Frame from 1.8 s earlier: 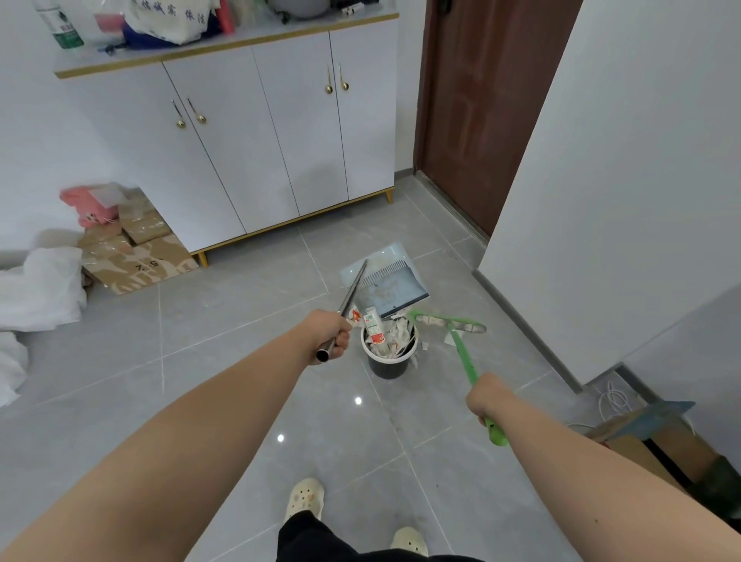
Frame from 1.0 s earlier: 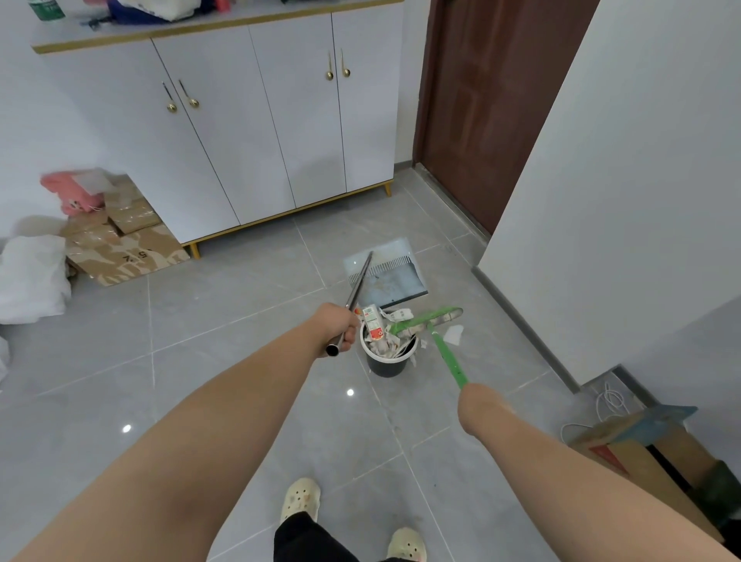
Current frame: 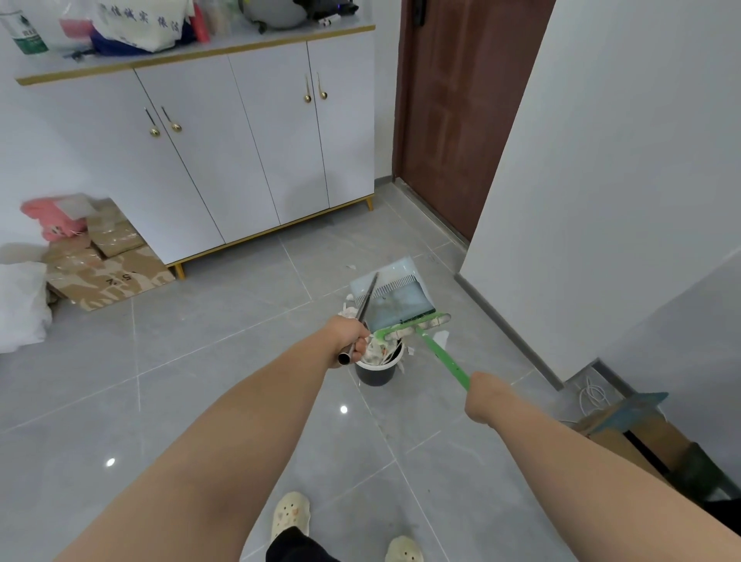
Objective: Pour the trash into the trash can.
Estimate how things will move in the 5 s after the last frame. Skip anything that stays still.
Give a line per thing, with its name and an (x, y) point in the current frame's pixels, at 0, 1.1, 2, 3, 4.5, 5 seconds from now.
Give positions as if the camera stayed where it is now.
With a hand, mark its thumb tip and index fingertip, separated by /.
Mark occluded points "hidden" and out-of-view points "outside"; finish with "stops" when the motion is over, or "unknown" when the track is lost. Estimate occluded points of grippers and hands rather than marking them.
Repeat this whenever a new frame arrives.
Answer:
grey long-handled dustpan: (394, 293) (390, 284) (353, 255) (313, 265) hidden hidden
green broom: (437, 349) (457, 344) (440, 307) (377, 293) hidden (365, 328)
left hand: (363, 338)/(364, 335) (366, 315)/(366, 310) (324, 266)/(325, 261) (289, 271)/(290, 260) unknown
right hand: (478, 397)/(476, 390) (486, 396)/(485, 390) (458, 356)/(459, 356) (392, 322)/(392, 321) unknown

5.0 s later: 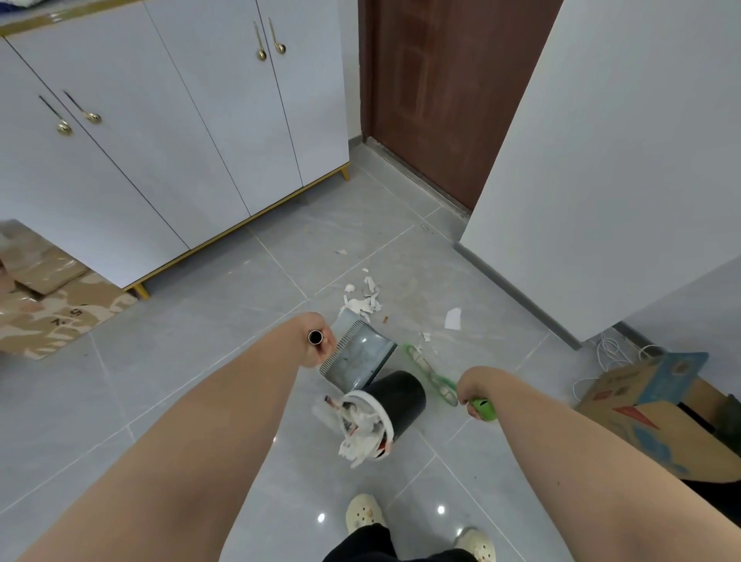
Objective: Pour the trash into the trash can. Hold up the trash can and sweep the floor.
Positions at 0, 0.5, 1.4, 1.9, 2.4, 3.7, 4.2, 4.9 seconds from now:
grey long-handled dustpan: hidden (352, 334) (319, 360) (307, 378) (309, 377) (320, 375) stops
green broom: (445, 382) (435, 354) (390, 350) (346, 345) (335, 364) (369, 367) (379, 370) (433, 330)
black trash can with white rim: (387, 408) (387, 408) (387, 408) (387, 408) (387, 408) (368, 425) (379, 419) (413, 386)
right hand: (466, 402)/(466, 398) (450, 380)/(447, 386) (405, 388)/(403, 388) (371, 387)/(373, 380) (362, 405)/(362, 393) (396, 413)/(395, 391) (410, 421)/(409, 398) (465, 385)/(465, 363)

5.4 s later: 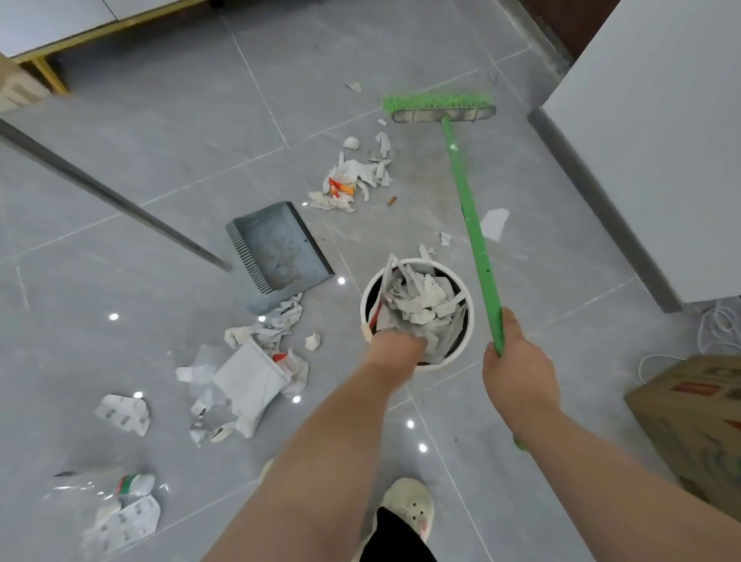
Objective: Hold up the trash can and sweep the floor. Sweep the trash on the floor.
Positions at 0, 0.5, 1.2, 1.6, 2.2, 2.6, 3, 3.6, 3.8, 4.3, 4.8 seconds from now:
grey long-handled dustpan: (273, 254) (273, 254) (239, 259) (137, 277) (23, 452) outside outside outside outside outside outside
green broom: (474, 228) (367, 186) (254, 234) (169, 423) outside outside outside outside outside outside outside
clear plastic bottle: (104, 484) (104, 484) (104, 484) (104, 484) (104, 484) (104, 484) (104, 484) (104, 484) (104, 484) (104, 484) (134, 561)
white printed paper scrap: (124, 413) (124, 413) (124, 413) (124, 413) (124, 413) (124, 413) (124, 413) (124, 413) (124, 413) (118, 482) (113, 550)
left hand: (401, 347)/(410, 343) (146, 190)/(78, 200) outside outside unknown
right hand: (494, 343)/(508, 301) (428, 337)/(435, 347) (320, 404)/(341, 401) outside outside outside outside outside outside outside outside

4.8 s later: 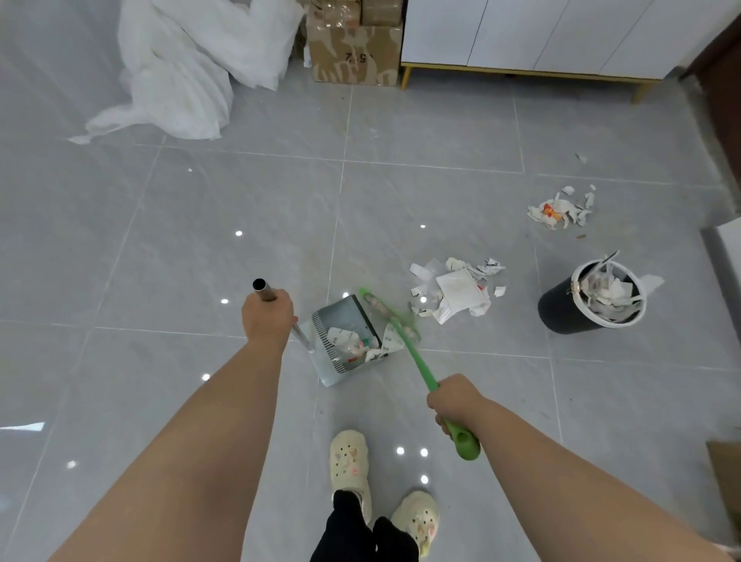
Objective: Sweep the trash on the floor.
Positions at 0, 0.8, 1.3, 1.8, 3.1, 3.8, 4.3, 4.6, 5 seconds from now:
grey long-handled dustpan: (340, 338) (344, 357) (364, 383) (388, 359) (400, 288) (398, 312) (396, 315) (396, 309) (390, 308)
green broom: (413, 352) (396, 356) (460, 378) (429, 352) (439, 316) (458, 348) (436, 339) (450, 318) (427, 327)
clear plastic bottle: (347, 353) (335, 360) (347, 378) (358, 351) hidden hidden hidden hidden hidden
flat white paper package: (460, 292) (460, 292) (460, 292) (460, 292) (460, 292) (401, 342) (388, 335) (399, 335) (394, 339)
white printed paper scrap: (343, 340) (336, 345) (346, 359) hidden hidden hidden hidden hidden hidden
left hand: (276, 296)/(288, 301) (264, 318)/(269, 326) (281, 333)/(288, 338) (316, 293)/(326, 309) (377, 244)/(380, 255) (357, 272)/(356, 286) (344, 266)/(348, 280) (350, 261)/(353, 277) (351, 258)/(355, 274)
right hand: (437, 403)/(432, 401) (433, 398)/(426, 389) (463, 423)/(463, 425) (468, 401)/(451, 389) (466, 367)/(453, 365) (463, 402)/(454, 401) (443, 402)/(431, 398) (457, 370)/(449, 366) (451, 376)/(445, 379)

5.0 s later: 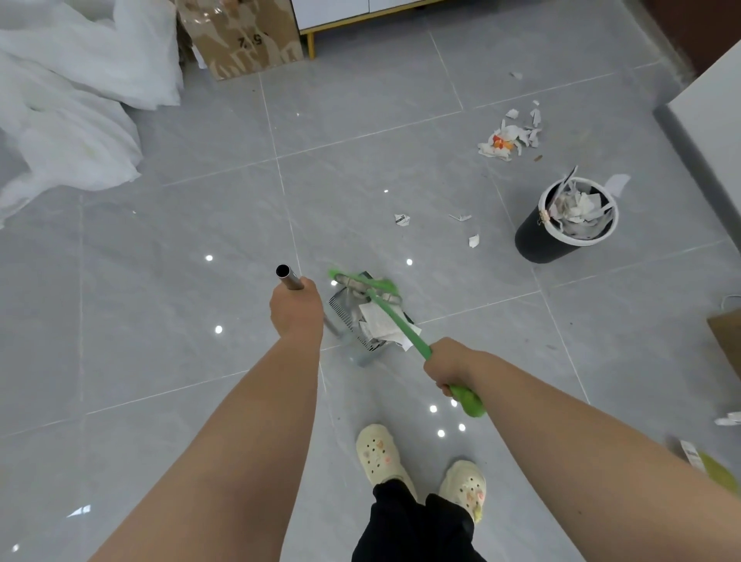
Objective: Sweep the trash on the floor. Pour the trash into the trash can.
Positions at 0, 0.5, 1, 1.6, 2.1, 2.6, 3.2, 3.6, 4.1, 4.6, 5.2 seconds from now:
grey long-handled dustpan: (355, 317) (365, 325) (362, 321) (438, 249) outside outside outside outside outside outside outside
green broom: (399, 323) (402, 334) (450, 306) (623, 200) outside outside outside outside outside outside outside
flat white paper package: (386, 323) (386, 337) (398, 325) (474, 265) (732, 167) outside (738, 188) outside outside (705, 242) (705, 242)
left hand: (298, 280)/(306, 297) (297, 292)/(304, 298) (277, 267)/(290, 283) (329, 116)/(345, 141) outside outside outside outside outside outside outside
right hand: (439, 366)/(434, 371) (437, 375)/(430, 374) (487, 347)/(488, 352) (662, 282)/(653, 285) outside outside outside outside outside outside outside

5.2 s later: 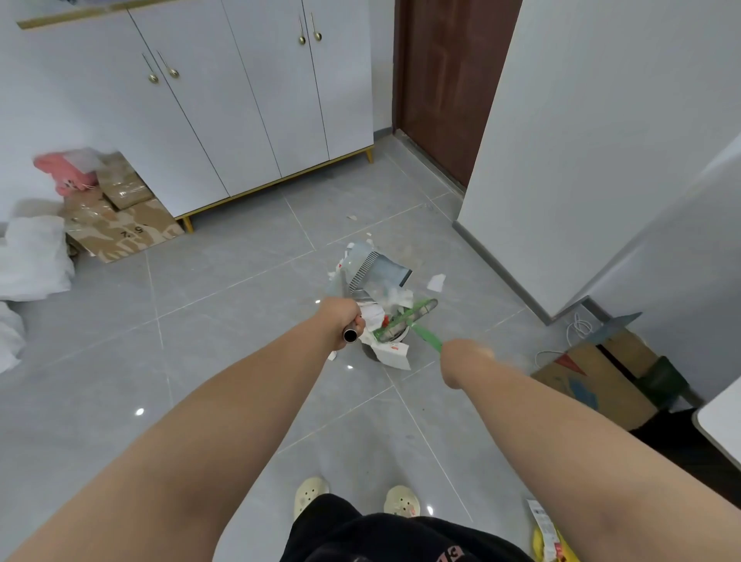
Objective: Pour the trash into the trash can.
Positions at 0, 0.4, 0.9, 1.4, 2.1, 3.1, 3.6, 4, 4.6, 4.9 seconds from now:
grey long-handled dustpan: (373, 273) (363, 271) (364, 272) (362, 268) (348, 253) (383, 258) (349, 239) (255, 279) (298, 390) (304, 401)
green broom: (424, 333) (416, 323) (446, 307) (433, 299) (418, 302) (443, 304) (440, 295) (440, 347) (415, 397) (406, 407)
flat white paper package: (393, 355) (393, 355) (393, 355) (393, 355) (393, 355) (393, 355) (393, 355) (393, 355) (393, 355) (357, 369)
left hand: (349, 320)/(356, 312) (341, 318)/(343, 310) (339, 313)/(345, 306) (336, 301)/(341, 296) (314, 277)/(315, 267) (354, 308)/(356, 299) (320, 281)/(322, 273) (248, 323)/(245, 311) (282, 408)/(273, 402) (285, 408)/(276, 402)
right hand: (458, 371)/(452, 358) (454, 349)/(450, 339) (489, 330)/(484, 325) (469, 325)/(465, 314) (437, 342)/(432, 335) (476, 345)/(473, 335) (471, 342)/(470, 333) (459, 390)/(462, 382) (447, 441)/(450, 430) (454, 455)/(453, 439)

